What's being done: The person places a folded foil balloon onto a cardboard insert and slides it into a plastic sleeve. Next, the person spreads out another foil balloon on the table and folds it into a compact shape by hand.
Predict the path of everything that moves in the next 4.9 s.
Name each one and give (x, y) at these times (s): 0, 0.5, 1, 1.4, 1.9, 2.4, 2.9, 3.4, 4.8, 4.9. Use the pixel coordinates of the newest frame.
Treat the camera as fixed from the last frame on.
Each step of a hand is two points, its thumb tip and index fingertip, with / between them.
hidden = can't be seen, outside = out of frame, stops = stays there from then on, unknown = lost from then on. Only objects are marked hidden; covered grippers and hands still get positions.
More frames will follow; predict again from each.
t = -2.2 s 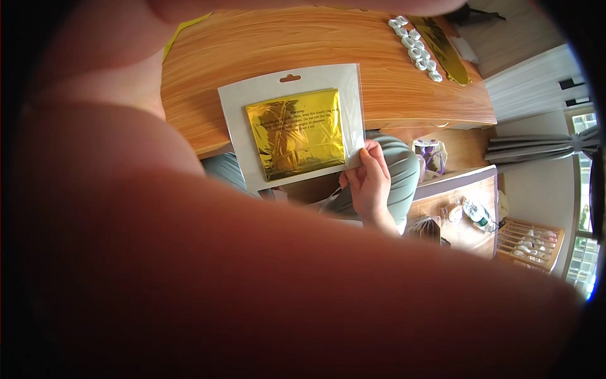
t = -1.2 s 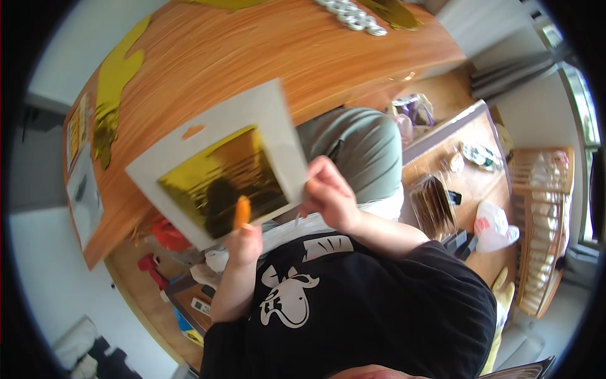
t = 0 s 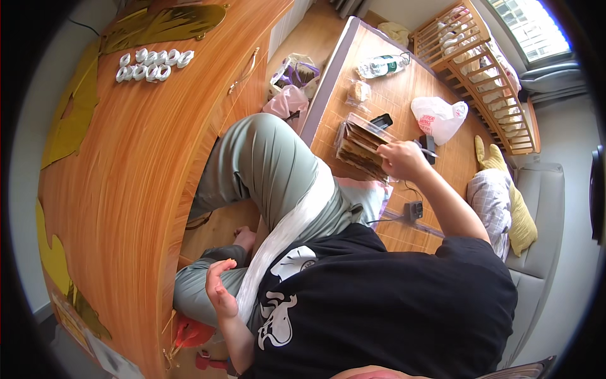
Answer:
thin clear adhesive backing strip: hidden hidden hidden hidden hidden (219, 333) (209, 338) (204, 338) (198, 326) (198, 325)
left hand: (217, 289)/(229, 261) (228, 289)/(233, 264) (258, 279)/(251, 264) (265, 267)/(250, 252) (231, 330)/(226, 329) (216, 340)/(215, 340) (210, 347)/(207, 345) (205, 349)/(200, 346) (203, 323)/(204, 323) (204, 322)/(204, 322)
right hand: (387, 161)/(384, 155) (369, 157)/(377, 132) (373, 141)/(383, 124) (253, 264)/(242, 272) (222, 354)/(218, 358) (216, 327)/(218, 329) (206, 332)/(205, 330) (200, 327)/(203, 328) (190, 323)/(189, 320) (195, 323)/(192, 321)

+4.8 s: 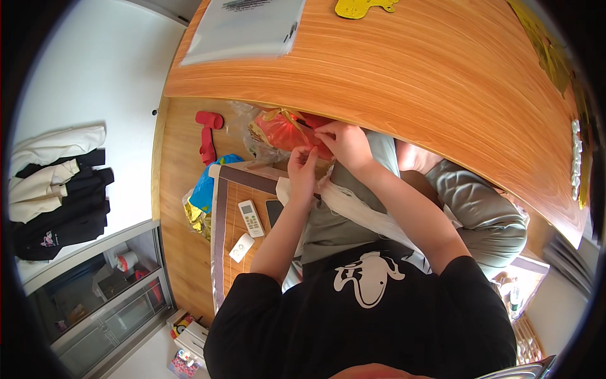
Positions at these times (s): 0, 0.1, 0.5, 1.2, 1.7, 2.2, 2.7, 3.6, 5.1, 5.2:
gold foil letter A balloon: (544, 47) (544, 47) (544, 47) (544, 47) (544, 47) (544, 47) (545, 41) (534, 36) hidden hidden
left hand: (314, 148)/(313, 149) (316, 149)/(315, 150) (314, 151)/(313, 150) (339, 193)/(331, 191) (541, 157)/(553, 155) (530, 64)/(521, 33) (533, 63)/(520, 36) (533, 67)/(532, 58) (537, 72)/(534, 54) (537, 73)/(534, 54)
right hand: (320, 135)/(320, 132) (319, 140)/(317, 134) (334, 140)/(320, 131) unknown

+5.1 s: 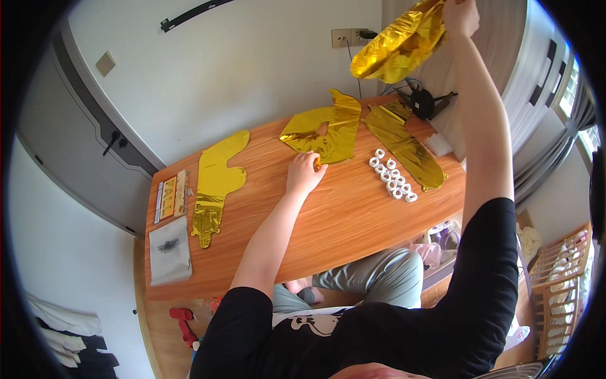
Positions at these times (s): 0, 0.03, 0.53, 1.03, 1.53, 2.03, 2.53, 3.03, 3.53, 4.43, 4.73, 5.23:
gold foil letter A balloon: (401, 43) (406, 45) (426, 154) (348, 235) (281, 218) (284, 207) (288, 210) stops
gold foil letter F balloon: (216, 182) (216, 182) (216, 182) (216, 182) (216, 182) (216, 182) (216, 182) (215, 180) (270, 101) (263, 225) (283, 225) (289, 217)
left hand: (325, 165)/(317, 156) (326, 166)/(317, 155) (386, 190)/(347, 130) (299, 283)/(299, 271) (252, 230)/(249, 230) (222, 237)/(211, 227) (215, 242)/(201, 237) (216, 248)/(204, 242) (216, 249)/(207, 245) (243, 260)/(238, 251) stops
right hand: outside outside (431, 208)/(423, 201) (364, 157)/(362, 146) (315, 193)/(323, 189) (323, 206)/(318, 190) (206, 235)/(203, 227) (204, 229)/(206, 226) (304, 89)/(293, 89) (320, 280)/(305, 275) (310, 312)/(294, 286) (305, 265)/(298, 245)

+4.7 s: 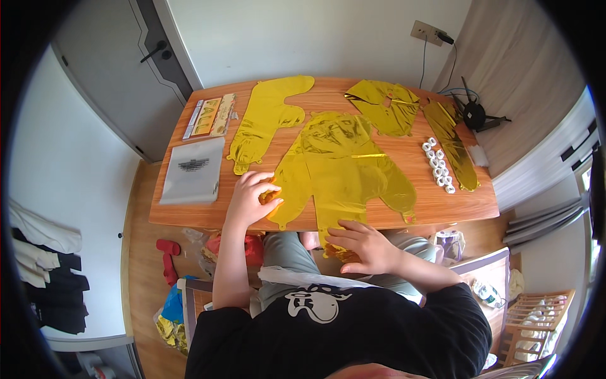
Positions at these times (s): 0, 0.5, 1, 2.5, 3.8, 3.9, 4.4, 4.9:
gold foil letter F balloon: (337, 172) (339, 169) (337, 170) (337, 168) (331, 157) stops
left hand: (279, 201)/(276, 189) (278, 201)/(276, 188) (279, 202)/(277, 185) (277, 204)/(279, 182) (269, 191)/(270, 173) (287, 187)/(291, 173) (435, 177)/(438, 174) (454, 178)/(454, 171)
right hand: (341, 269)/(331, 238) (344, 220)/(342, 198) (338, 231)/(336, 208) (333, 219)/(333, 200) (439, 176)/(444, 166) (464, 175)/(467, 168) (457, 175)/(459, 173) (461, 169)/(460, 169)

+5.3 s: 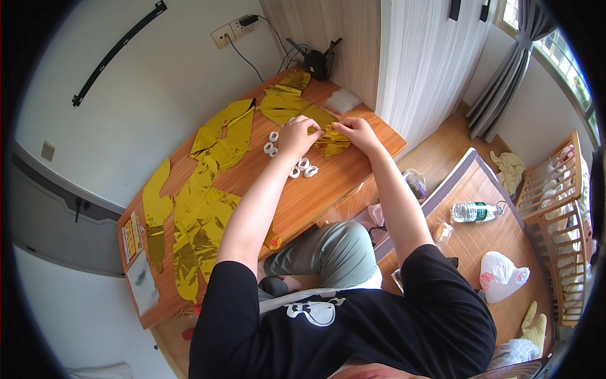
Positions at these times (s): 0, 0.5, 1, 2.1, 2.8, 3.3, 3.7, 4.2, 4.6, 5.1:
gold foil letter L balloon: (303, 111) (301, 111) (302, 110) (296, 48) (291, 277) (204, 228) (211, 221) stops
left hand: (322, 132)/(315, 129) (320, 131)/(317, 131) (320, 138)/(315, 136) (329, 137)/(308, 123) (292, 304)/(302, 287) (191, 250)/(189, 228) (197, 226)/(174, 207) (210, 228)/(196, 207) (206, 223)/(190, 204) (191, 232)/(178, 212)
right hand: (333, 127)/(337, 129) (332, 129)/(338, 128) (334, 121)/(338, 123) (327, 43)/(325, 33) (354, 278)/(296, 242) (207, 173)/(206, 166) (213, 186)/(219, 186) (235, 212)/(233, 207) stops

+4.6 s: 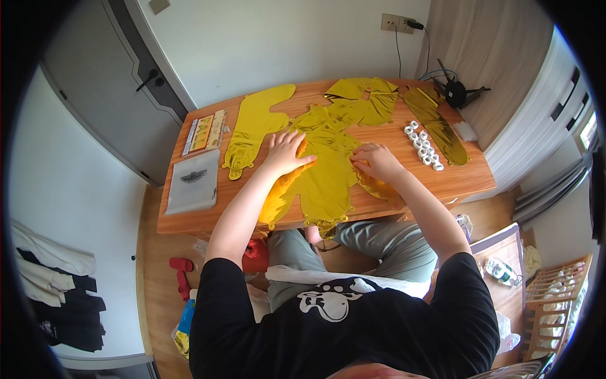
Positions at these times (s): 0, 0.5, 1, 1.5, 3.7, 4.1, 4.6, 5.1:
left hand: (314, 159)/(302, 134) (292, 159)/(284, 135) (300, 163)/(293, 134) (304, 173)/(297, 139) unknown
right hand: (357, 164)/(354, 159) (360, 165)/(356, 159) (362, 166)/(358, 160) (363, 166)/(359, 160) (353, 116)/(367, 94) (343, 110)/(359, 94) (313, 115)/(317, 105) (325, 121)/(321, 113)

